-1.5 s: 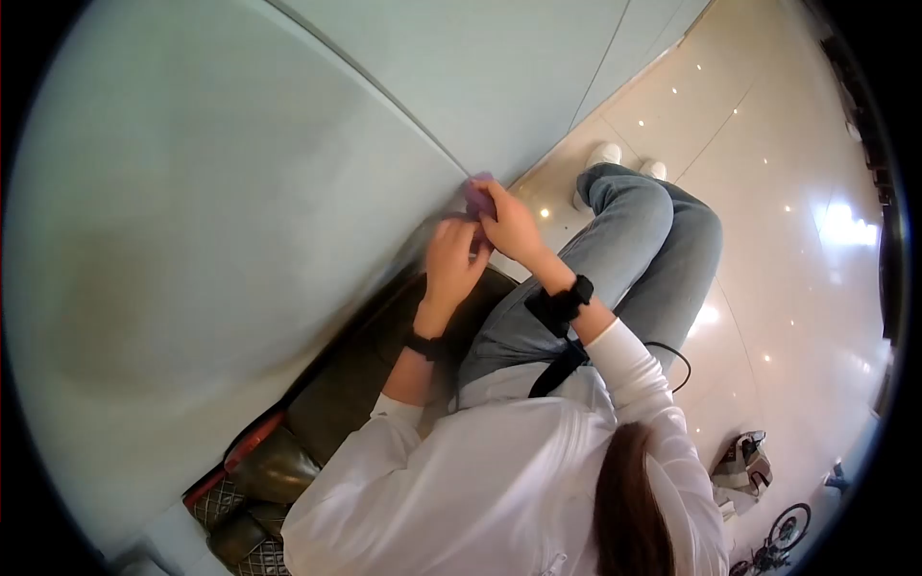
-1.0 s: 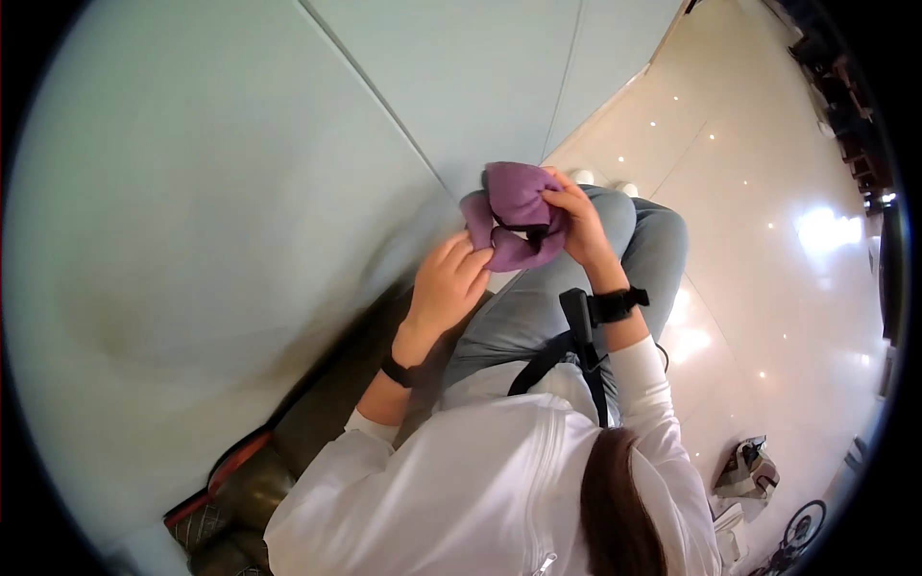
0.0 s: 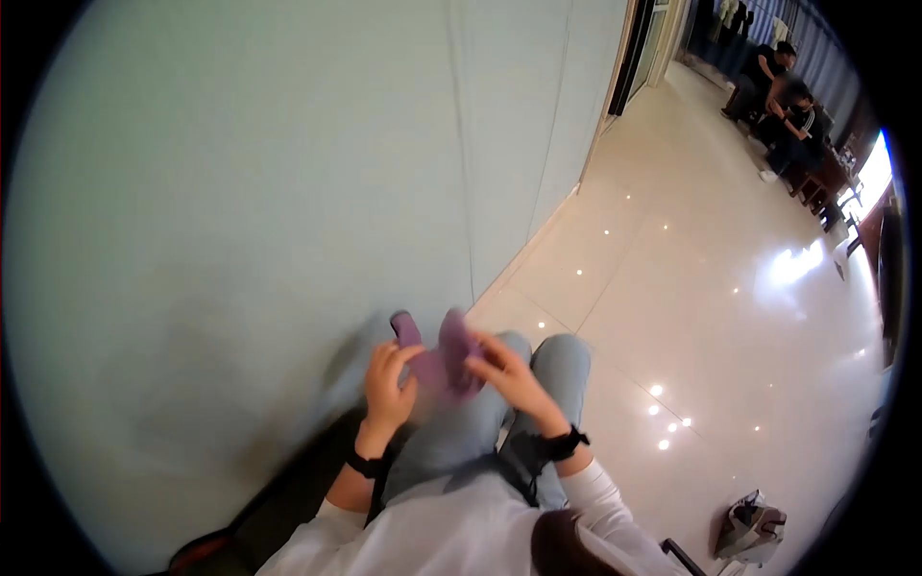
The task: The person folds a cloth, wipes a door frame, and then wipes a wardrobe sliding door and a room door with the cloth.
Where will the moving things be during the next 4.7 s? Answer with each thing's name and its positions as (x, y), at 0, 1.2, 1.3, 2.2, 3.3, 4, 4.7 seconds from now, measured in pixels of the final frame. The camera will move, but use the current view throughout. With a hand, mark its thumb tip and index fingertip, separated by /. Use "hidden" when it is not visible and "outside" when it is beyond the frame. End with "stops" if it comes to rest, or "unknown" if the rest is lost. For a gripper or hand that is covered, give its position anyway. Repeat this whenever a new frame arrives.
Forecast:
purple cloth with black trim: (444, 363) (705, 77) (697, 69) outside outside outside outside
left hand: (413, 366)/(419, 349) (692, 89)/(691, 83) (675, 61)/(675, 51) outside outside outside outside
right hand: (470, 363)/(468, 332) (723, 82)/(708, 62) (715, 80)/(700, 67) outside outside outside outside

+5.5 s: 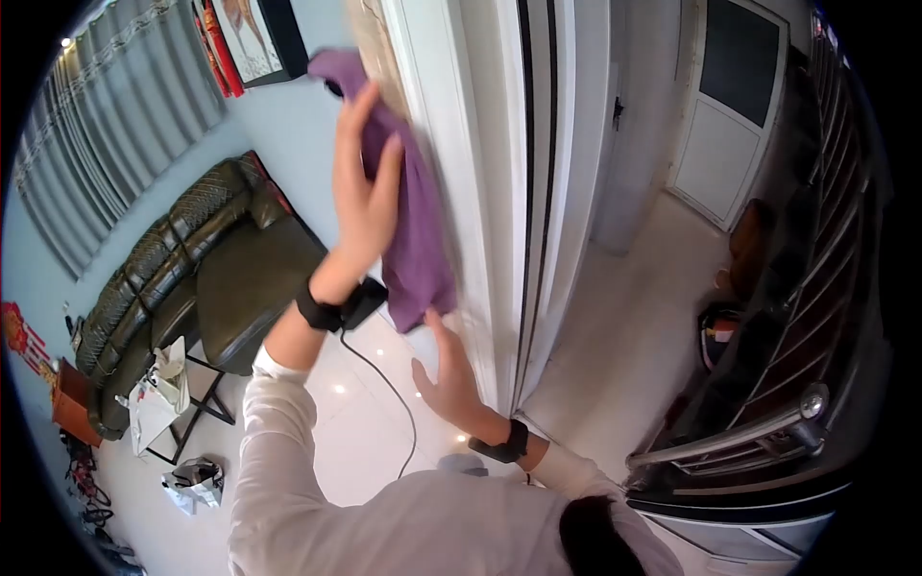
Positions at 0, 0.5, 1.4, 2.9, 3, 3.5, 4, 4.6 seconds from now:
purple cloth with black trim: (411, 202) (447, 186) (470, 296) (461, 169) (466, 162) (477, 229) (480, 283) (483, 206)
left hand: (390, 144)/(372, 88) (399, 56)/(356, 11) (438, 245)/(403, 211) (431, 152)/(363, 98) (433, 160)/(360, 107) (446, 212)/(385, 172) (457, 260)/(412, 217) (455, 245)/(434, 238)
right hand: (418, 364)/(435, 316) (448, 400)/(459, 356) (521, 308)/(553, 266) (515, 57)/(550, 21) (512, 61)/(548, 33) (518, 160)/(547, 136) (534, 232)/(549, 198) (531, 75)/(548, 47)

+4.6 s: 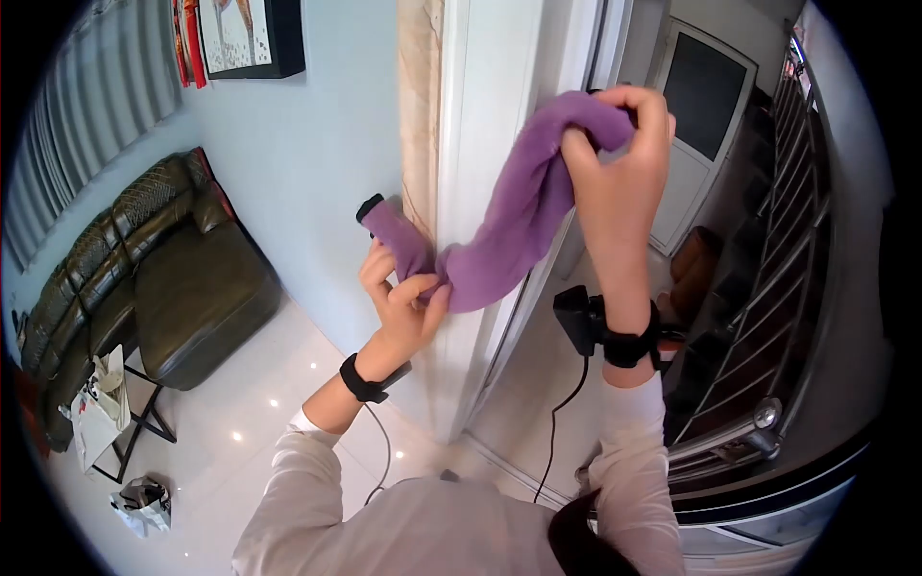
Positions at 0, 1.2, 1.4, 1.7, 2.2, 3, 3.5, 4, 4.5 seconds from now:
purple cloth with black trim: (497, 252) (467, 354) (462, 364) (483, 336) (492, 276) (470, 332) (473, 320) (472, 326) (475, 331)
left hand: (446, 284)/(430, 277) (445, 343)/(415, 320) (434, 341)/(402, 310) (435, 317)/(397, 282) (440, 290)/(395, 258) (433, 332)/(417, 312) (424, 317)/(418, 296) (424, 321)/(414, 306) (420, 318)/(401, 302)
right hand: (573, 128)/(599, 105) (513, 315)/(533, 295) (518, 331)/(533, 316) (572, 292)/(595, 258) (558, 162)/(576, 134) (525, 272)/(542, 252) (541, 251)/(557, 228) (539, 261)/(551, 241) (537, 269)/(548, 248)

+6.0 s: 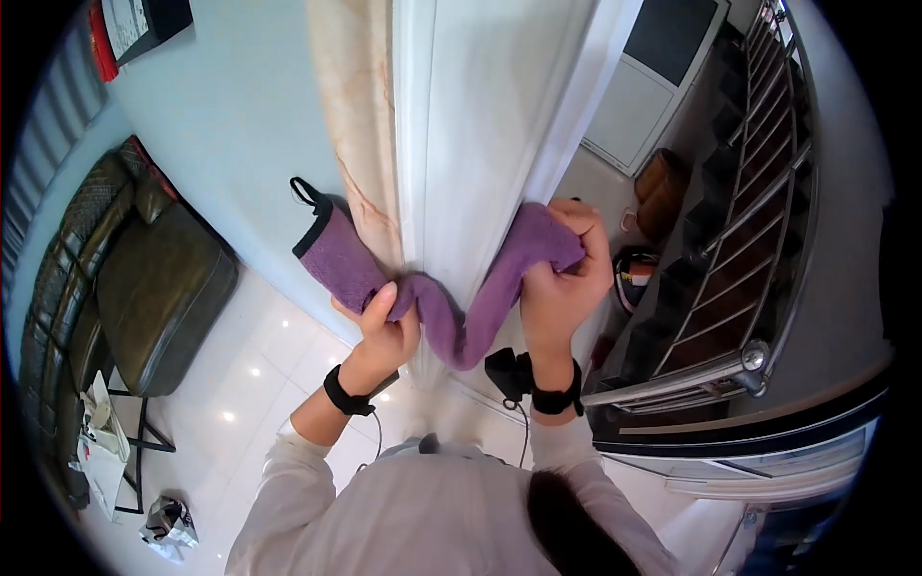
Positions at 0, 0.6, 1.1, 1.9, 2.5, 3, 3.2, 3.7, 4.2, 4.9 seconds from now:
purple cloth with black trim: (464, 331) (463, 331) (471, 320) (461, 335) (465, 322) (469, 333) (471, 311) (469, 324) (463, 336) (505, 297)
left hand: (388, 293)/(369, 285) (384, 276)/(365, 264) (386, 280)/(372, 275) (403, 295)/(396, 291) (395, 294)/(385, 289) (391, 294)/(393, 293) (388, 289)/(397, 293) (400, 299)/(400, 295) (407, 303)/(401, 298) (494, 338)/(505, 318)
right hand: (528, 249)/(541, 223) (529, 250)/(543, 222) (554, 219)/(568, 180) (526, 262)/(534, 239) (545, 235)/(557, 203) (539, 247)/(551, 214) (560, 220)/(573, 176) (543, 226)/(557, 197) (533, 253)/(542, 227) (544, 241)/(556, 212)

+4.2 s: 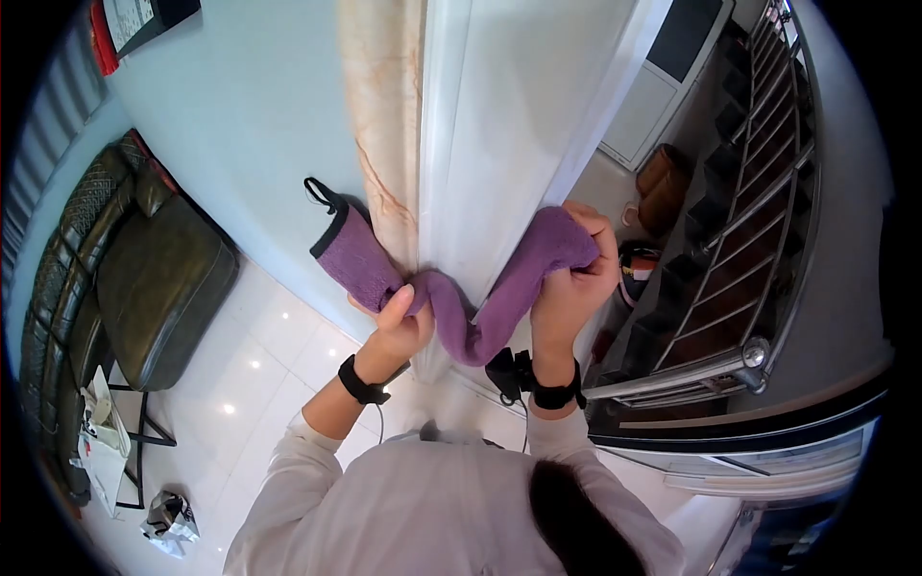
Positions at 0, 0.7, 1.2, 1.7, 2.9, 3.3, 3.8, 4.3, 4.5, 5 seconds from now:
purple cloth with black trim: (473, 328) (518, 290) (540, 272) (540, 270) (558, 246) (558, 259) (561, 238) (554, 251) (571, 232) (562, 241)
left hand: (415, 296)/(408, 290) (505, 330)/(517, 310) (517, 339)/(537, 333) (530, 332)/(542, 325) (524, 332)/(552, 326) (514, 328)/(549, 330) (523, 324)/(553, 333) (516, 335)/(541, 337) (527, 330)/(553, 331) (517, 333)/(551, 332)
right hand: (545, 246)/(555, 220) (557, 234)/(570, 206) (561, 230)/(580, 191) (559, 229)/(577, 189) (603, 178)/(622, 139) (579, 226)/(593, 184) (599, 185)/(614, 140) (570, 210)/(590, 176) (609, 157)/(626, 115) (587, 190)/(607, 152)

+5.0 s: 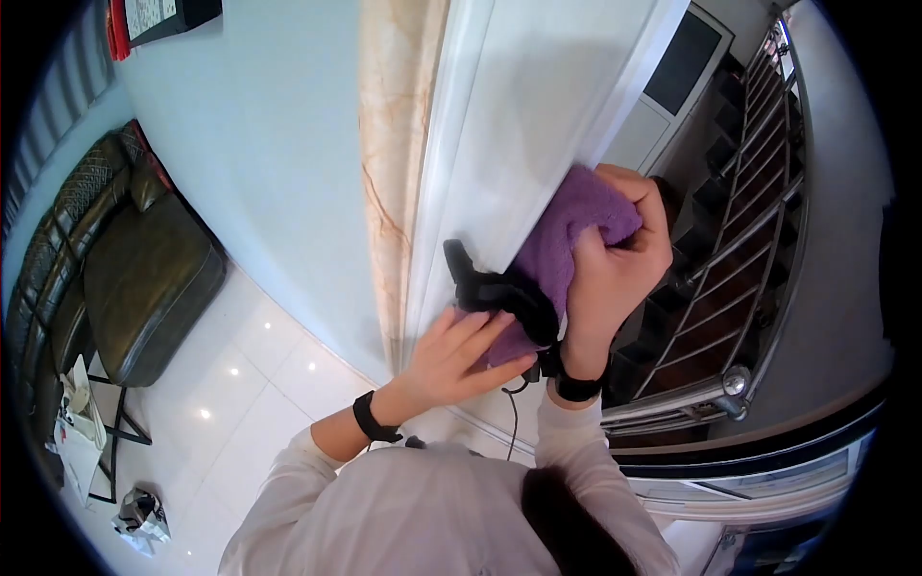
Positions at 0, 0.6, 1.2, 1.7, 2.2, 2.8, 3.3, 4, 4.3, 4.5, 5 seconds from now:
purple cloth with black trim: (545, 269) (528, 286) (537, 271) (532, 272) (518, 286) (495, 312) (561, 335) (623, 357) (616, 325) (619, 334) (616, 342)
left hand: (498, 355)/(530, 354) (492, 355)/(527, 358) (496, 362)/(518, 361) (502, 359)/(512, 358) (499, 358)/(506, 351) (475, 351)/(491, 353) (465, 360)/(442, 351) (602, 392)/(630, 387) (583, 342)/(620, 304) (556, 336)/(591, 288) (537, 353)/(567, 316)
right hand: (570, 222)/(591, 187) (544, 250)/(566, 219) (577, 218)/(594, 179) (562, 225)/(582, 196) (538, 254)/(559, 226) (518, 281)/(534, 258) (616, 283)/(617, 260) (639, 304)/(647, 285) (615, 315)/(627, 303) (636, 319)/(645, 303) (648, 322)/(649, 305)

